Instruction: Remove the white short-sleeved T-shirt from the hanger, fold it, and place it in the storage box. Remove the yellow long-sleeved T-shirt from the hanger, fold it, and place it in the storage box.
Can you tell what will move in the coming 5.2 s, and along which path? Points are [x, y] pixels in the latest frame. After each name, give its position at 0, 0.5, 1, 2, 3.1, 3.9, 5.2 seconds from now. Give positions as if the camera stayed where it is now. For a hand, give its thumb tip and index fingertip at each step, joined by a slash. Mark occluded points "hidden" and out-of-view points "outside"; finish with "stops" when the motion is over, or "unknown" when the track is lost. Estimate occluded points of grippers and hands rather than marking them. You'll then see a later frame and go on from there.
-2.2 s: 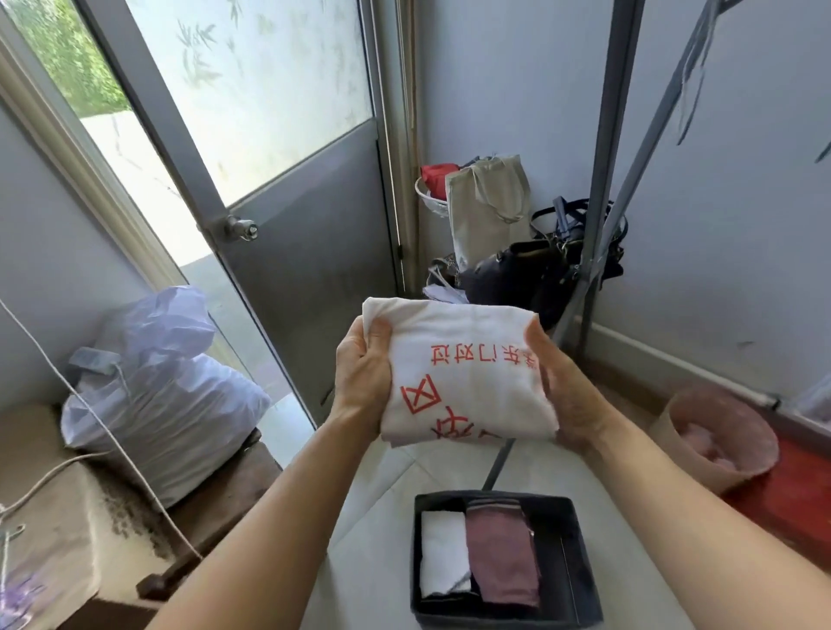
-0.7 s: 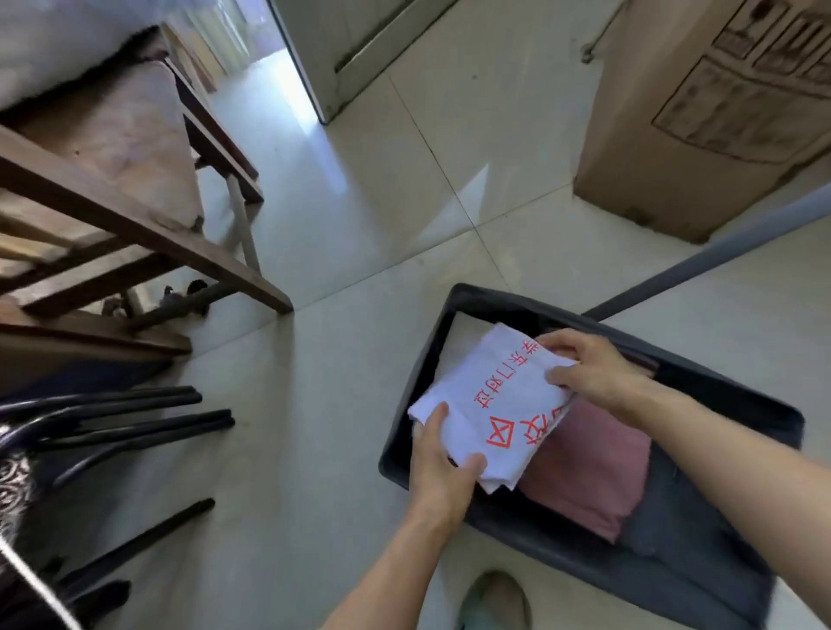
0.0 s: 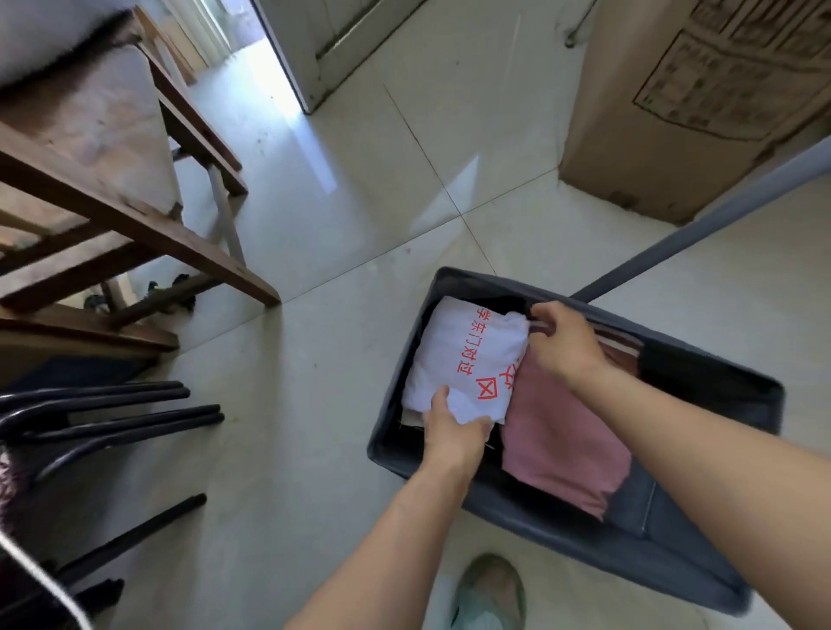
white T-shirt with red print: [465, 361] [489, 386] [489, 386] hidden hidden hidden hidden
left hand: [486, 416]/[447, 380] [765, 498]/[701, 416] unknown
right hand: [534, 337]/[533, 311] outside/[812, 418] unknown

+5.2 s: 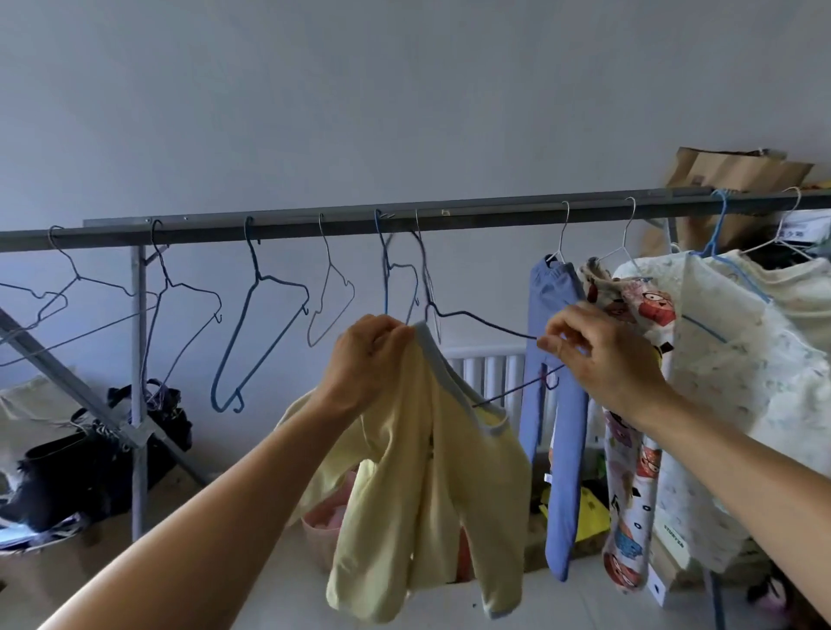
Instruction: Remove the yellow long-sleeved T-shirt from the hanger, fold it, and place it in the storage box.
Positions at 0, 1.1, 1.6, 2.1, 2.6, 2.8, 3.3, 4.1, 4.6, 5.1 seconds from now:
yellow long-sleeved T-shirt: [422, 468] [405, 462] [333, 448] [293, 482] [155, 518] [99, 556] outside outside outside outside
purple wire hanger: [454, 331] [548, 290] [513, 280] [470, 301] [470, 301] [470, 301] [470, 301] hidden hidden hidden
left hand: [406, 326]/[413, 341] [425, 344]/[416, 354] [369, 322]/[357, 323] [296, 338]/[296, 348] [139, 360]/[143, 370] [78, 399]/[71, 409] [12, 417]/outside outside outside outside
right hand: [536, 340]/[549, 337] [556, 245]/[558, 265] [516, 255]/[513, 251] [318, 386]/[315, 356] [282, 434]/[295, 433] [291, 429]/[288, 432] [94, 499]/[141, 469] outside outside outside

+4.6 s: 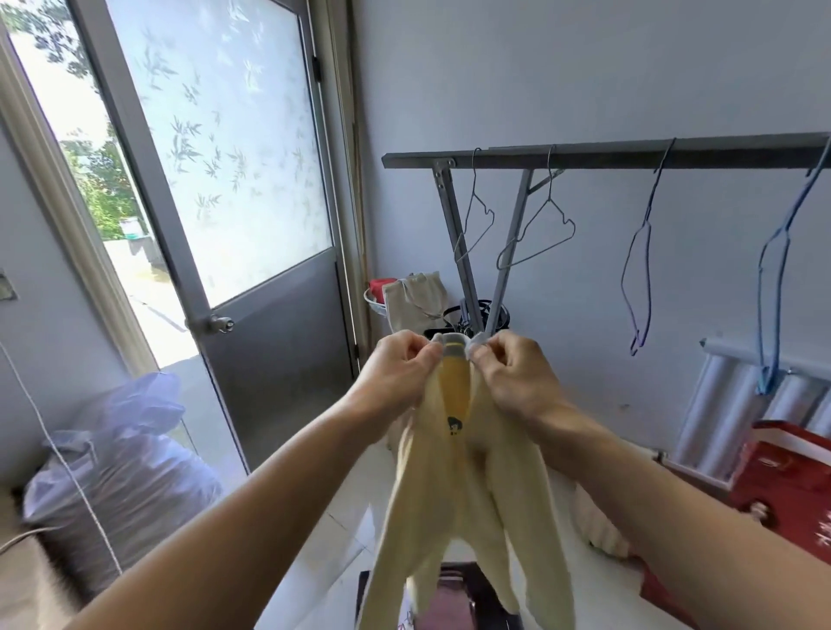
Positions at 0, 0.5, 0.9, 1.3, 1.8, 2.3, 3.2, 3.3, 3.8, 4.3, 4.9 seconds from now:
yellow long-sleeved T-shirt: [457, 474] [469, 478] [452, 471] [451, 434] [446, 436] [436, 453] [477, 447] [477, 440] [500, 421] [487, 437] [513, 368]
left hand: [443, 337]/[439, 358] [449, 336]/[445, 331] [473, 327]/[472, 336] [442, 306]/[445, 312] [513, 259]/[513, 280] [456, 262]/[439, 284] [424, 320]/[432, 339] [420, 317]/[393, 313] [453, 368]/[447, 352] [453, 338]/[460, 349] [460, 350]/[453, 370]
right hand: [470, 336]/[472, 354] [446, 351]/[444, 355] [478, 367]/[470, 358] [531, 340]/[516, 365] [471, 338]/[457, 353] [443, 385]/[423, 369] [483, 339]/[495, 278] [478, 345]/[480, 279] [482, 348]/[484, 337] [539, 301]/[500, 319] [520, 339]/[529, 336]

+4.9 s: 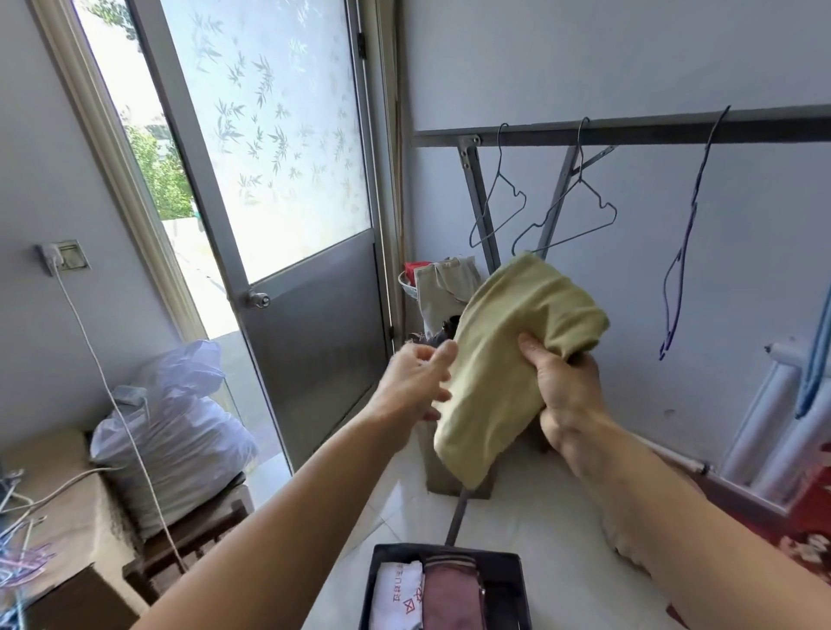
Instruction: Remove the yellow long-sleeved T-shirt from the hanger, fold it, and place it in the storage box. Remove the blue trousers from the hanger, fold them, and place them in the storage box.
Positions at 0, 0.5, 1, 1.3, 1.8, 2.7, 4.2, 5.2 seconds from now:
yellow long-sleeved T-shirt: [506, 361] [490, 376] [469, 428] [440, 395] [363, 381] [381, 428] [395, 576] [395, 519]
left hand: [452, 338]/[446, 359] [475, 345]/[473, 357] [482, 384]/[470, 373] [451, 405]/[434, 382] [358, 366]/[366, 374] [365, 416]/[371, 436] [390, 603]/[384, 600] [475, 494]/[485, 498]
right hand: [515, 331]/[527, 329] [520, 356]/[486, 366] [444, 359]/[463, 365] [439, 330]/[437, 348] [380, 355]/[374, 373] [394, 429]/[393, 432] [419, 574]/[426, 573] [499, 497]/[493, 498]

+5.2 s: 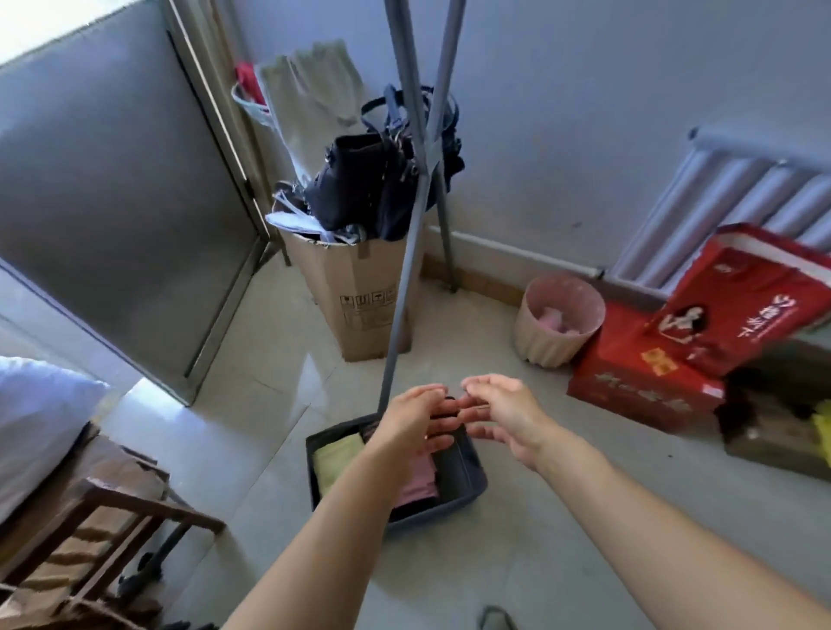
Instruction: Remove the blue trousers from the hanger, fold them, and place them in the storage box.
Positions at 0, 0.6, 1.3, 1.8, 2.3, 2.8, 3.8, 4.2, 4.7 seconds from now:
left hand: [438, 392]/[451, 391] outside unknown
right hand: [468, 385]/[461, 388] outside unknown

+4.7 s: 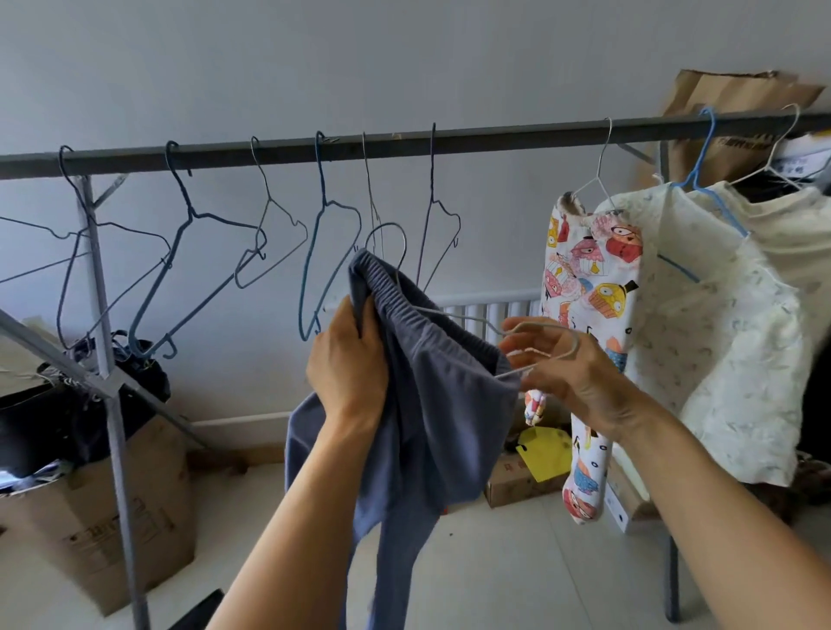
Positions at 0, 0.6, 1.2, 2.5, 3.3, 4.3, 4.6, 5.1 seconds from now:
blue trousers: [415, 416] [455, 441] [434, 457] [426, 411] [285, 556] [34, 615] [15, 601] outside
white wire hanger: [454, 322] [486, 333] [569, 264] [486, 216] [486, 216] hidden hidden hidden
left hand: [361, 294]/[366, 321] [397, 317]/[406, 332] [431, 322]/[432, 351] [408, 282]/[427, 271] [196, 475]/[204, 469] [23, 483]/[28, 481] outside outside
right hand: [516, 382]/[503, 331] [558, 331]/[541, 348] [668, 250]/[659, 265] [488, 262]/[489, 245] [252, 483]/[272, 476] [11, 521]/[3, 506] outside outside

